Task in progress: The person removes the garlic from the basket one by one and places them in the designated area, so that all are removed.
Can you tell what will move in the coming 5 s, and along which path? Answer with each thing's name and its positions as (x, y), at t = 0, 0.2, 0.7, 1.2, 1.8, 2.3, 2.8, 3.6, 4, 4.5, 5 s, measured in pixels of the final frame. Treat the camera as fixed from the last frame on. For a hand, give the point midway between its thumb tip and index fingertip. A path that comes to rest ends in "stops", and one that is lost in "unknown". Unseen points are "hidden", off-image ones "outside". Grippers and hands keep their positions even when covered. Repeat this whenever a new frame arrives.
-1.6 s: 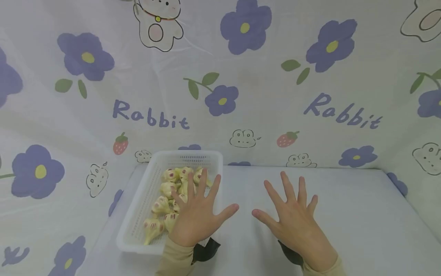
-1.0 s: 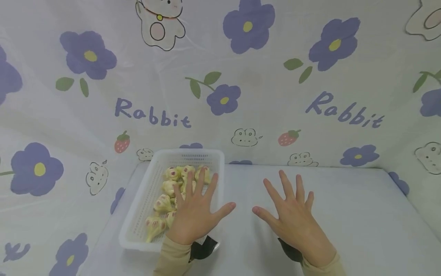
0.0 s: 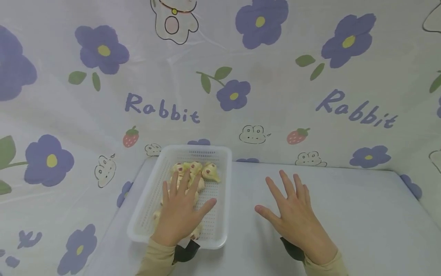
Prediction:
left hand: (212, 182) (208, 183) (197, 185) (186, 190) (178, 194) (175, 195) (176, 197) stops
right hand: (262, 188) (260, 187) (248, 190) (241, 194) (234, 191) unknown

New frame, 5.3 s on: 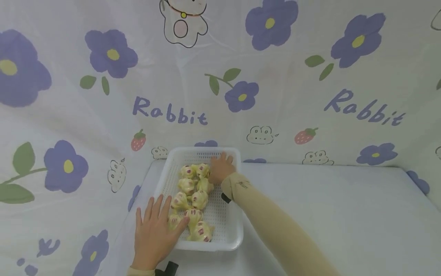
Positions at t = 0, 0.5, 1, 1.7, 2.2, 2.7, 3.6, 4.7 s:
garlic bulb with purple marks: hidden hidden hidden hidden hidden (215, 168) (248, 163) (253, 172)
right hand: (218, 167) (218, 170) (218, 169) (220, 170) (215, 167) (220, 165) (249, 162) (254, 169)

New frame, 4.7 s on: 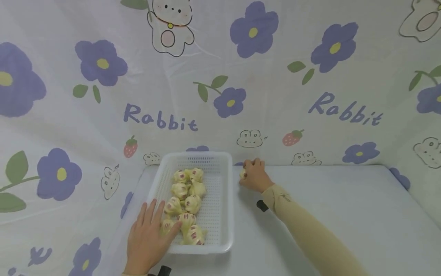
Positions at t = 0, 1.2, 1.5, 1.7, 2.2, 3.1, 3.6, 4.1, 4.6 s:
right hand: (245, 172) (243, 174) (243, 174) (244, 173) (244, 170) (241, 166) (234, 165) (223, 163) (214, 163)

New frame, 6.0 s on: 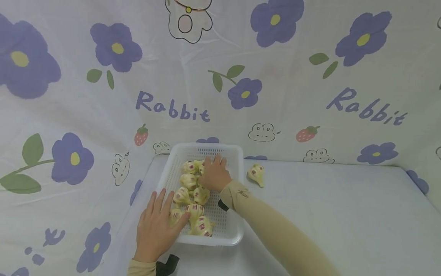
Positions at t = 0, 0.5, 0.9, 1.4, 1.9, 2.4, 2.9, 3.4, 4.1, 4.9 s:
pale garlic bulb: hidden hidden hidden hidden hidden hidden hidden (205, 170) (230, 162) (258, 160)
right hand: (210, 168) (207, 174) (204, 171) (205, 174) (206, 174) (208, 173) (204, 169) (211, 167) (232, 161) (258, 159)

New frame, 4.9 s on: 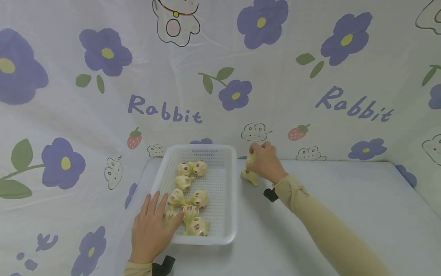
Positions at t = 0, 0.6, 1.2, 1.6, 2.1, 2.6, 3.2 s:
pale garlic bulb: (251, 159) (266, 162) (267, 169) (266, 173) stops
right hand: (251, 158) (263, 160) (265, 166) (265, 168) (264, 171) (264, 171) (264, 165)

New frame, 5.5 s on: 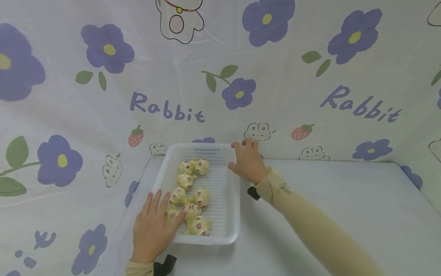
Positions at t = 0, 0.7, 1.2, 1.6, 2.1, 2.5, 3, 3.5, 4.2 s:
right hand: (235, 153) (220, 157) (211, 157) (207, 159) (205, 163) (200, 166) (203, 172) (205, 172) (205, 168)

